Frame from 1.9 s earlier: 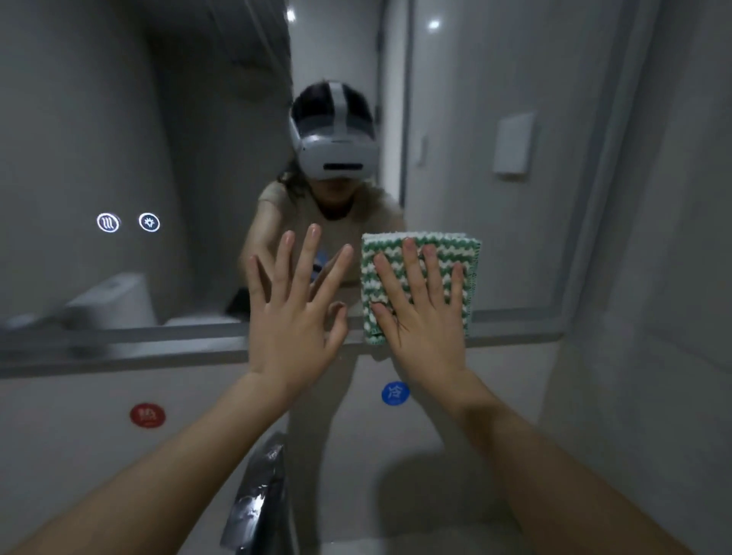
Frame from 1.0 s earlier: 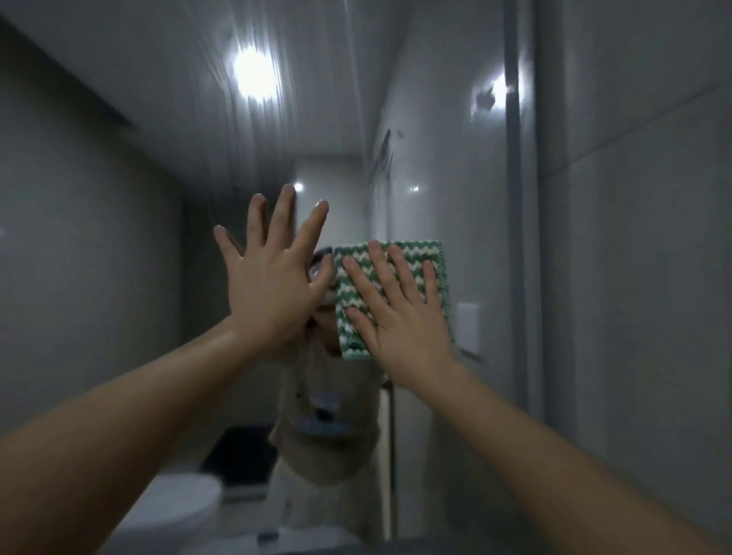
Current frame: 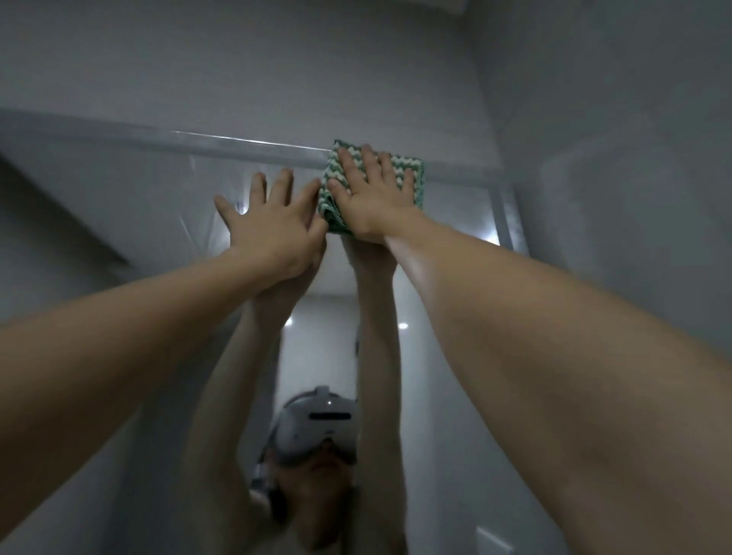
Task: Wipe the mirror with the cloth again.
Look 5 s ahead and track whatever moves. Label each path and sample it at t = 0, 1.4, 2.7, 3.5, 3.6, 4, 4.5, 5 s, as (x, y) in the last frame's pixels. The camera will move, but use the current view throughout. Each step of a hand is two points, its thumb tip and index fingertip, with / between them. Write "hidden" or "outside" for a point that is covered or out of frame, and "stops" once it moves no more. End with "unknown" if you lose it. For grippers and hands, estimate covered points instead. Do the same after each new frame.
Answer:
green and white striped cloth: (372, 191) (478, 303) outside outside (542, 552) (428, 324) (362, 203) (320, 288)
left hand: (318, 208)/(314, 172) (407, 326)/(400, 273) outside outside outside/(418, 520) (342, 380)/(340, 317) (305, 257)/(300, 210) (205, 370)/(222, 308)
right hand: (333, 177)/(345, 144) (441, 300)/(446, 252) outside outside/(521, 553) (490, 544)/(505, 468) (386, 314)/(401, 266) (323, 185)/(340, 152) (267, 282)/(281, 233)

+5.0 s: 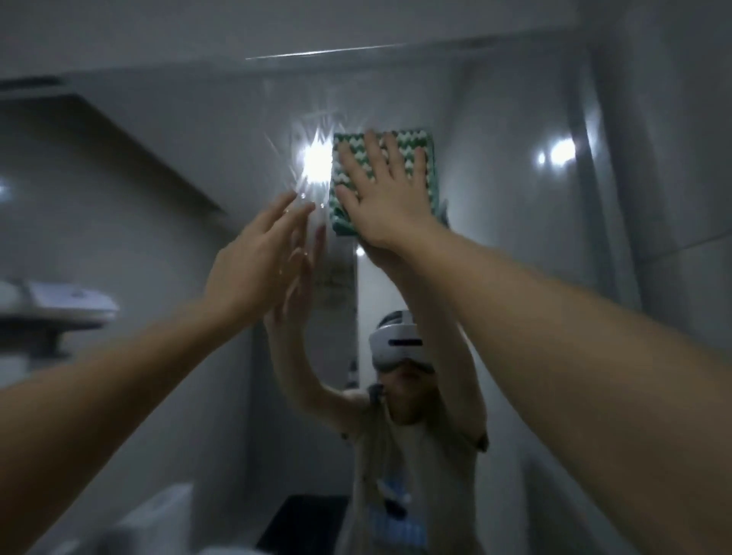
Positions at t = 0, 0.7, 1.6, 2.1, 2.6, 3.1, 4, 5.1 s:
green and white striped cloth: (383, 182) (310, 188) (400, 239) (443, 447) outside outside outside hidden
left hand: (302, 250)/(307, 203) (237, 179)/(238, 137) (273, 233)/(274, 193) (344, 502)/(347, 436) outside outside outside unknown
right hand: (339, 180)/(344, 136) (269, 189)/(262, 145) (360, 248)/(355, 200) (393, 461)/(397, 398) outside outside outside unknown

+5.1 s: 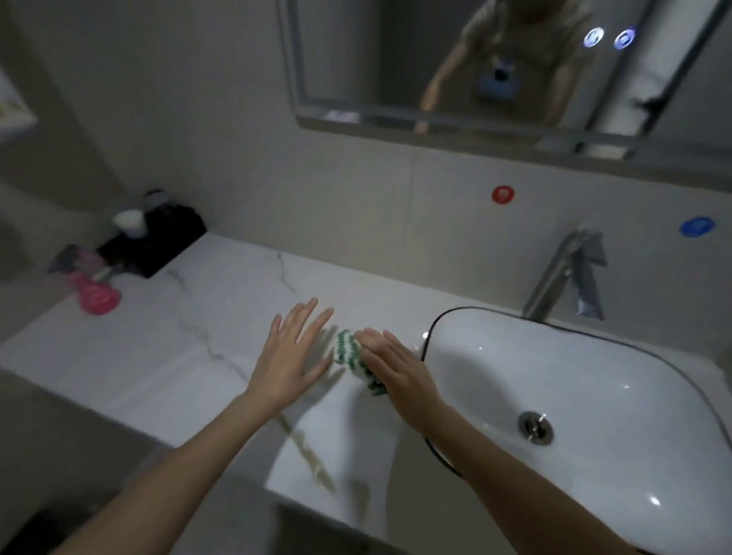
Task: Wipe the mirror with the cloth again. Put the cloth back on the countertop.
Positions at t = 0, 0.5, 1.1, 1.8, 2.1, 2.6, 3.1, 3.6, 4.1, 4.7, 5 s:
green and white striped cloth: (360, 359) (305, 395) (255, 420) (267, 428) (265, 435) (260, 433) (261, 432) (255, 432) (246, 430) (238, 349) (244, 320)
left hand: (336, 352)/(329, 311) (265, 400)/(264, 347) (211, 433)/(233, 386) (207, 459)/(225, 440) (218, 442)/(223, 445) (246, 451)/(249, 447) (253, 495)/(249, 466) (242, 462)/(239, 465) (217, 399)/(219, 399) (204, 311)/(206, 310) (210, 294)/(212, 294)
right hand: (370, 355)/(358, 342) (316, 417)/(293, 380) (231, 436)/(233, 421) (248, 476)/(248, 455) (260, 502)/(256, 477) (298, 442)/(306, 421) (293, 423)/(297, 420) (290, 417)/(291, 411) (269, 387)/(267, 385) (255, 320)/(262, 308) (268, 306)/(270, 302)

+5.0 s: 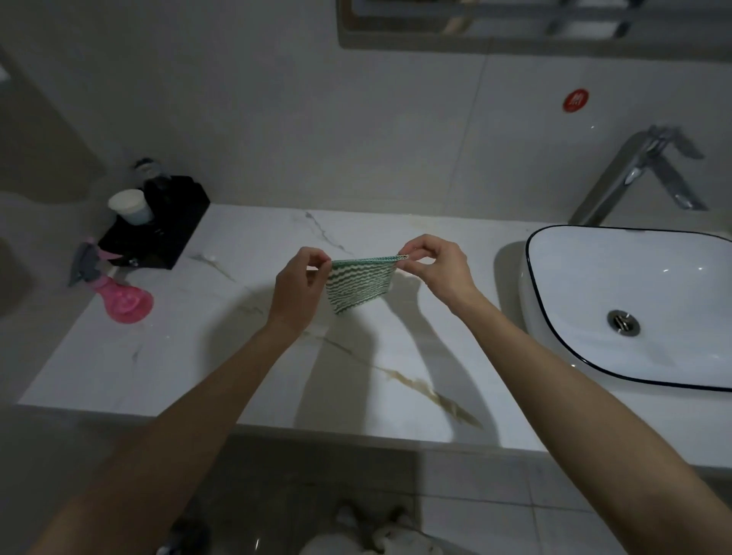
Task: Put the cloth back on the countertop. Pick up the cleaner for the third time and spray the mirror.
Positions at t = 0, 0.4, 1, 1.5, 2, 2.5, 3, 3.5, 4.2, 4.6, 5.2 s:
green and white striped cloth: (363, 283) (377, 330) (379, 364) (379, 354) (375, 356) (373, 351) stops
left hand: (325, 262)/(325, 262) (343, 322)/(346, 310) (365, 404)/(366, 400) (346, 338)/(348, 332) (338, 329)/(339, 326) (356, 379)/(362, 366) (361, 392)/(352, 365) (363, 367)/(356, 350) (314, 338)/(297, 306) (194, 326)/(158, 300) (77, 286)/(21, 274)
right hand: (394, 261)/(401, 256) (411, 314)/(416, 310) (425, 400)/(431, 394) (402, 324)/(404, 324) (394, 317)/(390, 315) (409, 362)/(415, 343) (386, 380)/(394, 354) (378, 366)/(385, 346) (339, 337)/(337, 302) (245, 316)/(238, 275) (123, 299)/(119, 250)

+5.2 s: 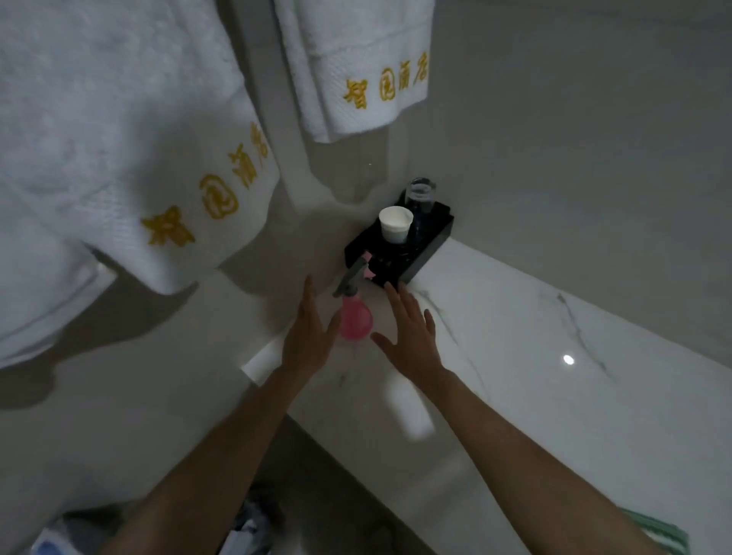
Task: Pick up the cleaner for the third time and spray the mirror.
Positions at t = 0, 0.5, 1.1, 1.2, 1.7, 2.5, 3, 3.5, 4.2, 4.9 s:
pink spray bottle: (353, 306) (356, 306) (370, 312) (383, 317) (636, 327) outside outside hidden hidden hidden
left hand: (348, 306)/(308, 271) (378, 300)/(359, 254) (389, 299)/(383, 263) (400, 306)/(399, 267) (682, 314)/(696, 312) unknown
right hand: (372, 332)/(390, 281) (386, 319)/(403, 274) (469, 350)/(494, 307) (488, 349)/(517, 306) outside unknown

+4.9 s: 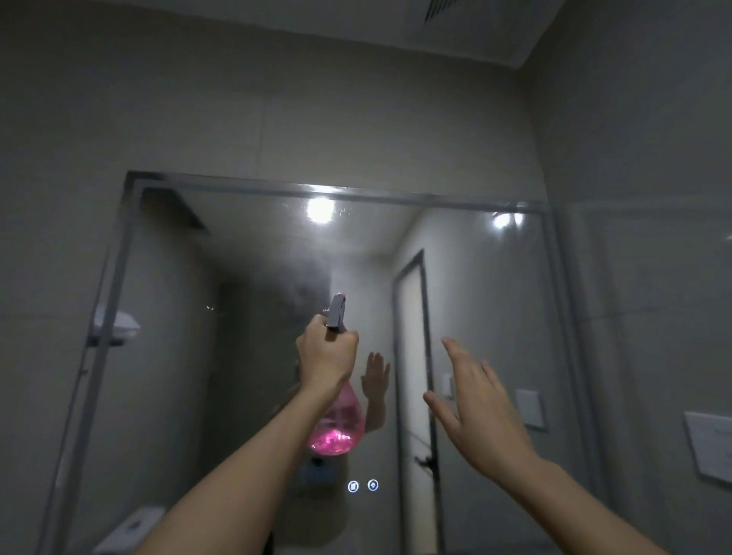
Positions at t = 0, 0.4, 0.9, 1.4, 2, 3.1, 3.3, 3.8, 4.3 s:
pink spray bottle: (335, 396) (398, 413) (399, 512) outside outside (566, 435) (556, 375) (559, 327) (571, 396)
left hand: (346, 333)/(346, 337) (405, 353)/(403, 352) (401, 448)/(400, 447) outside outside (575, 379)/(561, 374) (566, 327)/(558, 323) (572, 282)/(567, 278) (576, 347)/(568, 343)
right hand: (422, 387)/(442, 333) (476, 382)/(484, 330) (480, 436)/(484, 380) (467, 554)/(471, 483) outside/(557, 532) (602, 405)/(609, 356) (607, 356)/(620, 308) (626, 325)/(643, 278) (639, 363)/(651, 316)

